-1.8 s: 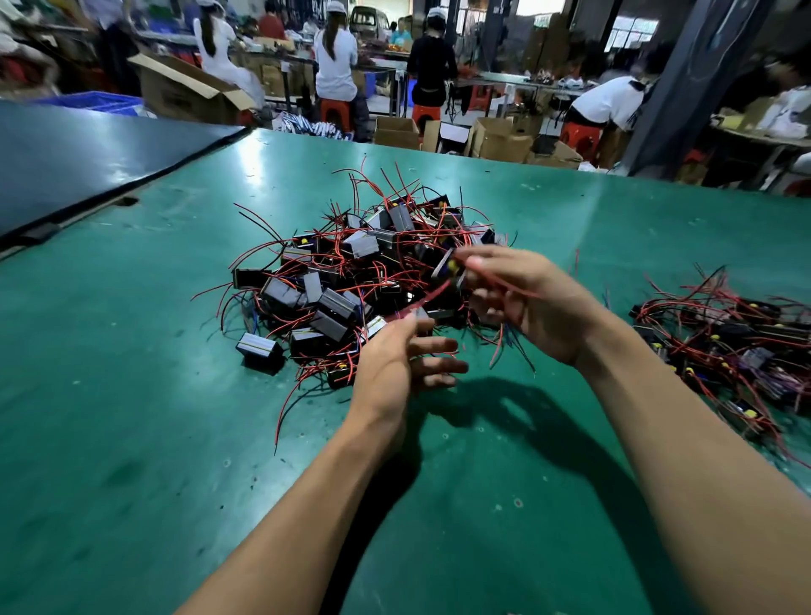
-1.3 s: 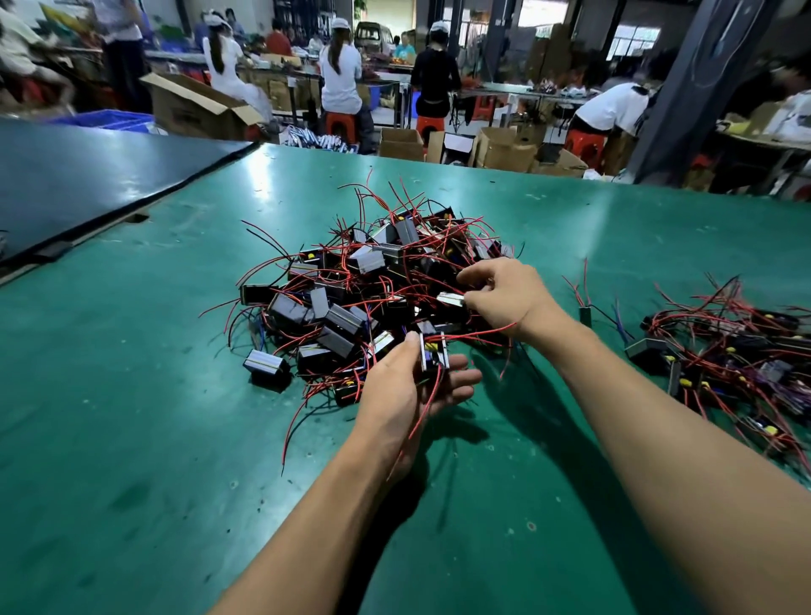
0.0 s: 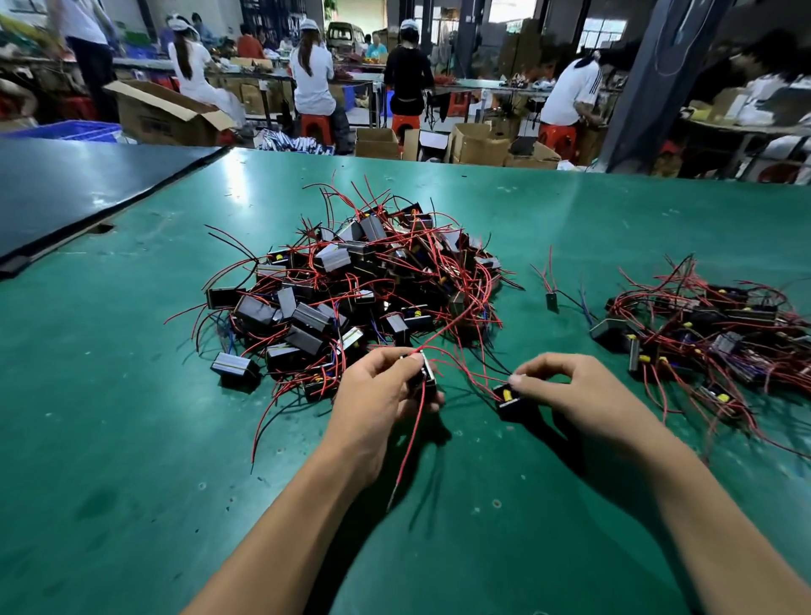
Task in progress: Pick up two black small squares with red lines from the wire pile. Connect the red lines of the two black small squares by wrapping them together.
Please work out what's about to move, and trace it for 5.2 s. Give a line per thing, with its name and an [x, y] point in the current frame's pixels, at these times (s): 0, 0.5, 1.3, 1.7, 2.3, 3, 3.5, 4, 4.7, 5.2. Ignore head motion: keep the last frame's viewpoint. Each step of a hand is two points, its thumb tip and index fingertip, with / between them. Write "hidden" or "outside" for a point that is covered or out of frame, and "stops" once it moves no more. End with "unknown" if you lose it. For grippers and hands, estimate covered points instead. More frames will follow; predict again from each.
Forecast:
black module with red wires: [422, 378] [416, 370] [429, 415] hidden hidden [421, 386] [419, 384] hidden hidden [422, 454]
black module with red wires: [511, 399] [522, 416] [519, 418] [517, 424] [487, 412] [483, 405] [496, 423] [504, 424] [499, 426] [498, 429]
left hand: [420, 360]/[420, 359] [412, 351]/[404, 353] [442, 380]/[422, 353] [465, 420]/[470, 412] [456, 399]/[459, 373] [444, 384]/[448, 371] [450, 370]/[453, 359] [445, 353]/[450, 359] [457, 368]/[466, 366] [462, 369]/[466, 362]
right hand: [512, 383]/[513, 386] [520, 409]/[512, 394] [519, 400]/[530, 405] [530, 418]/[539, 412] [499, 404]/[513, 391] [482, 419]/[497, 407] [483, 413]/[530, 425] [499, 423]/[489, 387] [467, 379]/[471, 387] [459, 380]/[468, 395]

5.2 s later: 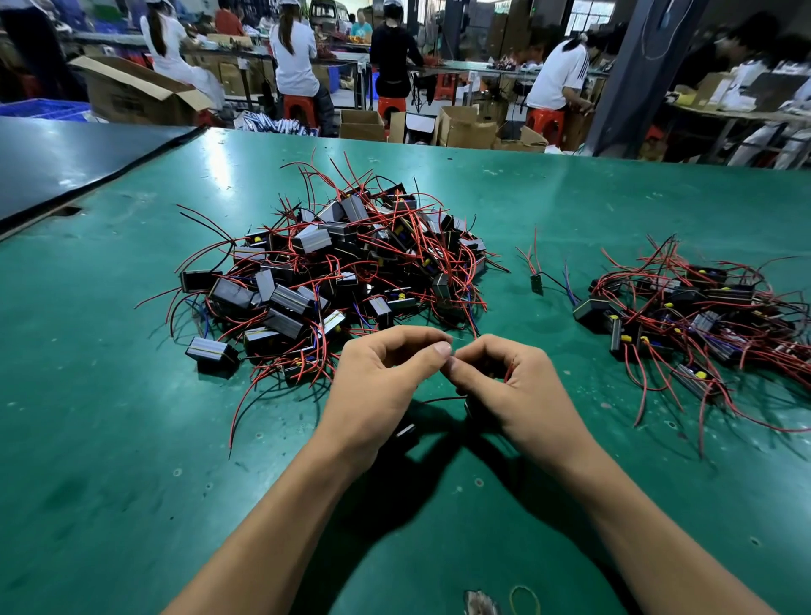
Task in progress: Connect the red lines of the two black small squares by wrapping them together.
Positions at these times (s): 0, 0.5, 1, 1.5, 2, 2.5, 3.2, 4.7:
black module with red wires: [479, 408] [477, 408] [483, 407] [484, 408] [486, 409] [495, 410] [490, 412] [499, 417]
left hand: [443, 350]/[447, 343] [443, 348]/[444, 342] [450, 354]/[457, 349] [453, 363]/[458, 360] [455, 367]/[462, 365] [447, 359]/[453, 362] [454, 367]/[459, 369] [450, 379]/[459, 371]
right hand: [440, 361]/[448, 375] [437, 373]/[445, 375] [475, 355]/[460, 330] [464, 361]/[448, 344] [458, 353]/[467, 371] [460, 365]/[460, 368] [460, 352]/[467, 367] [578, 444]/[526, 408]

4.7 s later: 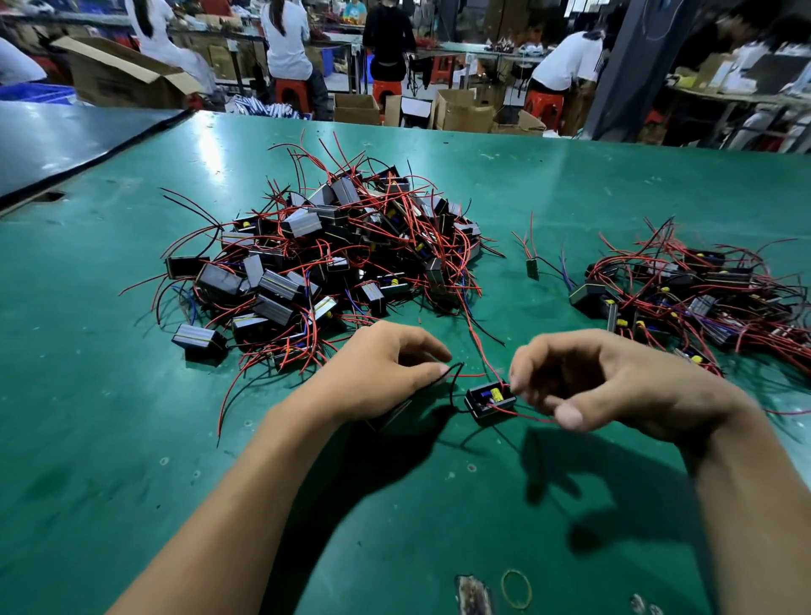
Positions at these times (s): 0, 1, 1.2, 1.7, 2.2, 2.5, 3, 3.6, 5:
black module with red wires: [393, 415] [389, 419] [390, 415] [388, 412] [389, 405] [391, 403] [386, 406] [380, 416] [375, 425]
black module with red wires: [490, 402] [474, 399] [473, 400] [472, 397] [471, 398] [472, 396] [474, 396] [476, 395] [485, 396]
left hand: [443, 365]/[452, 357] [446, 347]/[461, 337] [443, 342]/[462, 328] [449, 329]/[458, 329] [458, 327]/[459, 331] [457, 324]/[457, 329] [458, 341]/[450, 353] [461, 353]/[460, 361] [456, 362]/[455, 368]
right hand: [571, 429]/[519, 392] [463, 368]/[470, 363] [462, 369]/[470, 363] [457, 364]/[464, 362] [458, 371]/[464, 367] [458, 370]/[461, 366] [465, 337]/[441, 318] [462, 336]/[464, 343] [457, 353]/[467, 365]

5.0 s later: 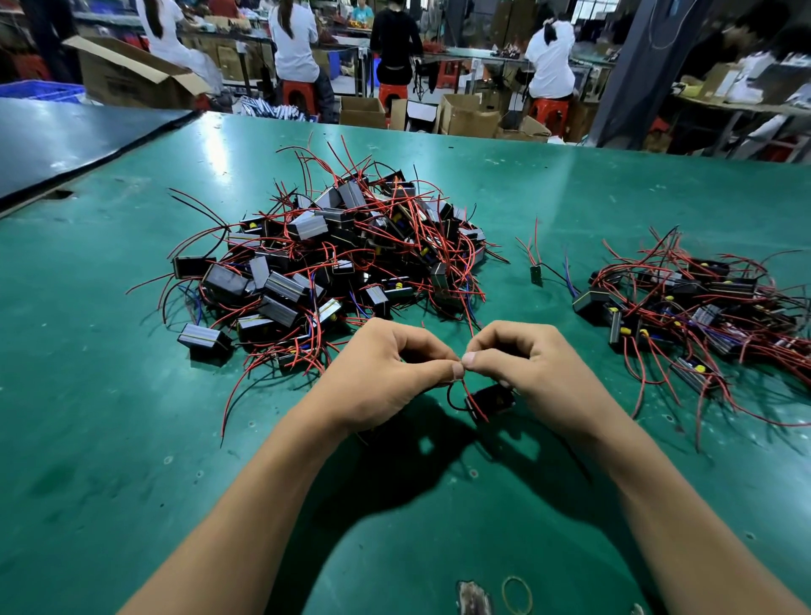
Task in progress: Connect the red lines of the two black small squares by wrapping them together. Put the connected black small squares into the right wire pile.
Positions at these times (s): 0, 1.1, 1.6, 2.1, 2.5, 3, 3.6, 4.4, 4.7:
black module with red wires: [378, 429] hidden [428, 391] [446, 410] [517, 373] [575, 344] [586, 337] [601, 327] [601, 327]
black module with red wires: [489, 402] [518, 403] [539, 407] hidden hidden hidden [644, 388] stops
left hand: [460, 367]/[458, 374] [459, 363]/[459, 363] [407, 313]/[412, 301] [417, 350]/[429, 350] [387, 324]/[400, 325] [394, 333]/[404, 332] [399, 335]/[408, 336] [401, 344]/[410, 345] [394, 341]/[407, 338]
right hand: [461, 359]/[471, 371] [465, 357]/[472, 370] [504, 322]/[503, 328] [440, 373]/[424, 367] [444, 376]/[444, 381] [544, 331]/[551, 321] [515, 335]/[513, 314] [468, 321]/[462, 310] [416, 282]/[440, 273]

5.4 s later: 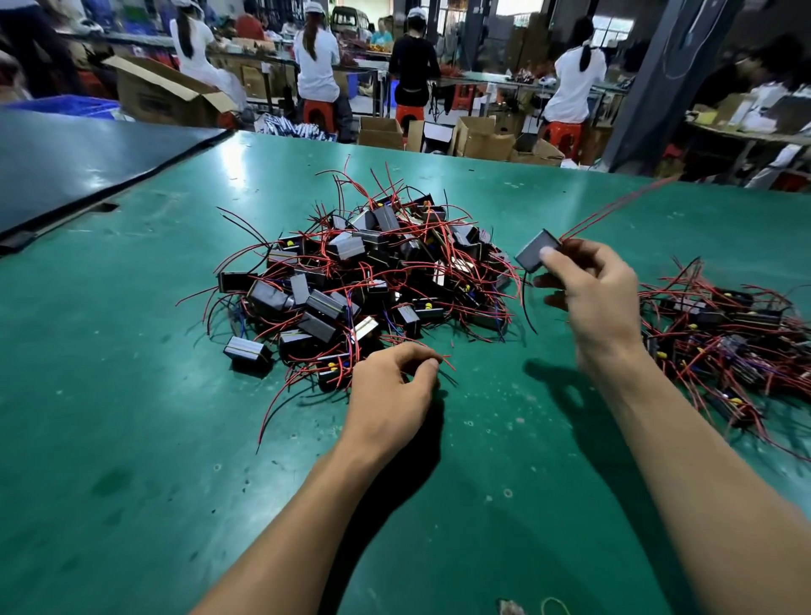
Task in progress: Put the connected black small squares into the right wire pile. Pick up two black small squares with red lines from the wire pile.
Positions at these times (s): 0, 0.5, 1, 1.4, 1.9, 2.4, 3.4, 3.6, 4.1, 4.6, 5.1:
black module with red wires: [537, 251] [439, 382] [433, 357] [439, 369] [442, 375] [442, 375] [431, 364] [434, 371] [441, 442] [434, 448] [434, 448]
black module with red wires: hidden hidden [480, 297] [485, 295] [479, 299] [490, 246] [584, 221] [535, 307] [471, 371] [457, 375] [453, 388]
left hand: [431, 357]/[441, 357] [454, 348]/[460, 366] [432, 330]/[443, 348] [443, 361]/[449, 348] [444, 370]/[451, 359] [444, 364]/[451, 357] [433, 349]/[434, 343] [440, 354]/[438, 343] [484, 385]/[465, 365] [452, 375]/[455, 360] [476, 383]/[474, 384]
right hand: [543, 249]/[554, 246] [481, 334]/[468, 324] [473, 305]/[483, 293] [456, 293]/[474, 288] [461, 300]/[473, 293] [495, 236]/[492, 253] [598, 222]/[571, 217] [541, 297]/[535, 292] [479, 389]/[477, 331] [535, 324]/[528, 335] [498, 306]/[495, 315]

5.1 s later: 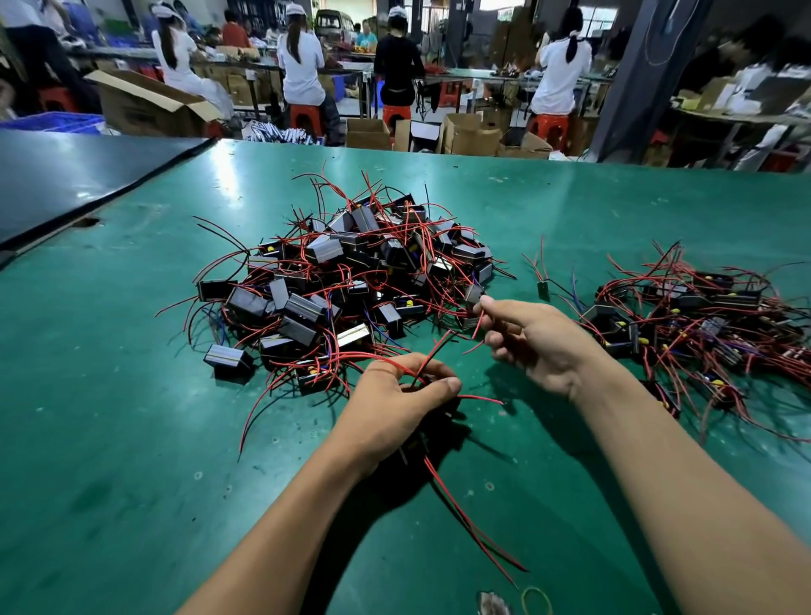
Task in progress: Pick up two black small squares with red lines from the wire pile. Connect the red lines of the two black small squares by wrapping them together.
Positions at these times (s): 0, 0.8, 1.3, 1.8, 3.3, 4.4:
black module with red wires: [413, 446] [413, 446] [425, 435] [431, 447] [392, 446] [398, 457]
black module with red wires: [433, 384] [439, 384] [436, 389] [475, 380] [478, 414] [478, 395]
left hand: [456, 378]/[454, 379] [445, 374]/[440, 360] [428, 348]/[434, 353] [449, 360]/[455, 370] [442, 353]/[442, 355] [451, 377]/[442, 352]
right hand: [476, 300]/[474, 310] [479, 275]/[480, 296] [474, 394]/[461, 372] [481, 368]/[489, 375] [465, 385]/[457, 383] [456, 398]/[450, 392]

